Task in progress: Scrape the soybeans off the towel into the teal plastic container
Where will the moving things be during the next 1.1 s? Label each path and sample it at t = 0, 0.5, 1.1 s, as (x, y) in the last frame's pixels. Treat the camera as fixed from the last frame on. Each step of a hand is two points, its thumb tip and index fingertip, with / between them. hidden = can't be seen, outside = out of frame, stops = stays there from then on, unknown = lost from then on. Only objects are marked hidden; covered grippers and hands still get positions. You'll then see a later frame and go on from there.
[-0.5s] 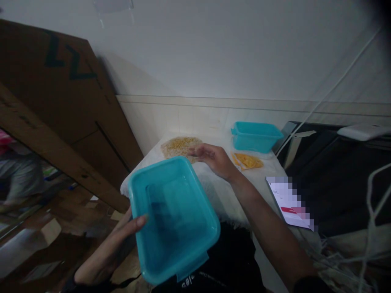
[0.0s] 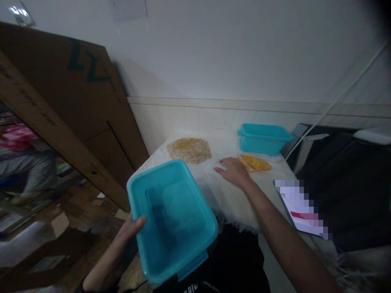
teal plastic container: hidden (171, 159) (197, 132)
white slotted plastic scraper: (215, 175) (216, 173) (228, 172)
right hand: (216, 168)/(218, 163) (220, 175)/(228, 163) (228, 166)/(233, 162)

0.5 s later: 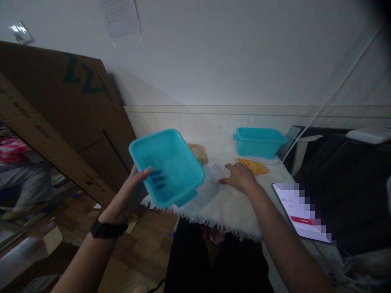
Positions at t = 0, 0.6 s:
teal plastic container: (167, 168) (193, 138)
white slotted plastic scraper: (215, 178) (226, 177)
left hand: (155, 165)/(154, 152) (185, 156)/(184, 123)
right hand: (218, 181)/(226, 168) (226, 171)/(230, 166)

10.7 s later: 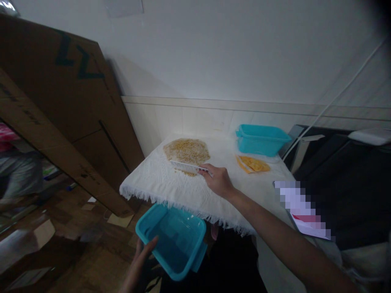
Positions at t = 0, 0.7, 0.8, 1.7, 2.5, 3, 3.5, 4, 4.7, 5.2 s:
white slotted plastic scraper: (189, 168) (189, 165) (187, 164) (184, 167) (181, 170) (181, 171) (211, 179) (207, 184) (206, 189) (206, 192)
small batch of soybeans: (186, 173) (186, 174) (186, 174) (185, 175) (184, 176) (183, 177) (182, 176) (182, 177) (180, 180) (180, 181)
right hand: (198, 171)/(196, 169) (197, 168)/(195, 167) (195, 167)/(193, 166) (193, 171)/(190, 169) (191, 173)/(187, 172) (191, 173)/(187, 172) (222, 180)/(218, 180) (220, 185)/(215, 186) (220, 188)/(218, 190) (219, 192)/(219, 194)

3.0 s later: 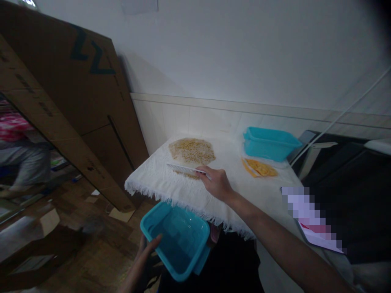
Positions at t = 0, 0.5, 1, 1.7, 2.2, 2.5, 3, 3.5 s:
teal plastic container: (177, 238) (176, 239) (175, 236) (178, 241) (175, 238) (173, 235) (171, 233) (171, 232)
white slotted plastic scraper: (186, 170) (217, 179) (213, 185) (212, 189) (212, 192) (210, 189) (199, 193) (200, 195)
right hand: (196, 173)/(192, 172) (229, 182)/(224, 181) (226, 187)/(221, 187) (227, 190)/(224, 191) (226, 193)/(224, 195) (223, 191)/(220, 194) (212, 196)/(208, 199) (213, 195)/(210, 198)

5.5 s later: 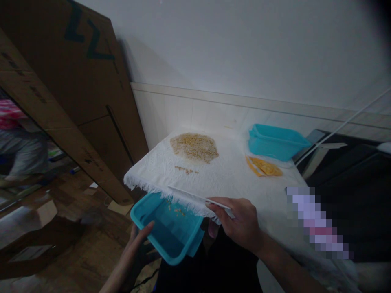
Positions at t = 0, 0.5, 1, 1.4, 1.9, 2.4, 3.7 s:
white slotted plastic scraper: (194, 199) (211, 177) (206, 177) (203, 176) (195, 186) (203, 172) (200, 171)
small batch of soybeans: (186, 170) (186, 170) (185, 171) (185, 174) (183, 177) (181, 169) (181, 170)
right hand: (212, 198)/(206, 200) (223, 180)/(219, 181) (218, 181)/(215, 183) (212, 179)/(210, 181) (208, 189)/(204, 191) (214, 178)/(211, 180) (211, 174)/(209, 176)

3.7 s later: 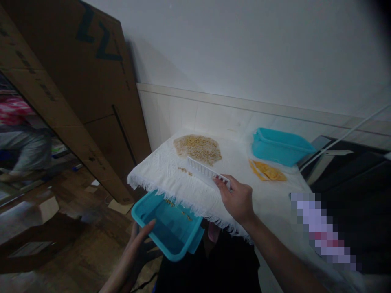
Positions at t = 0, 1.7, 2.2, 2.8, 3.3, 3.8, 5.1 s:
teal plastic container: (168, 225) (164, 219) (164, 221) (164, 221) (161, 218) hidden (156, 216)
white slotted plastic scraper: (205, 173) (197, 170) (196, 170) (194, 171) (188, 177) (185, 179) (175, 197)
small batch of soybeans: (186, 172) (182, 170) (181, 170) (180, 173) (175, 176) hidden (170, 204)
right hand: (216, 177)/(214, 178) (208, 174)/(205, 176) (205, 171)/(203, 174) (204, 173)/(202, 177) (198, 177)/(196, 179) (196, 181)/(194, 183) (190, 194)/(184, 195)

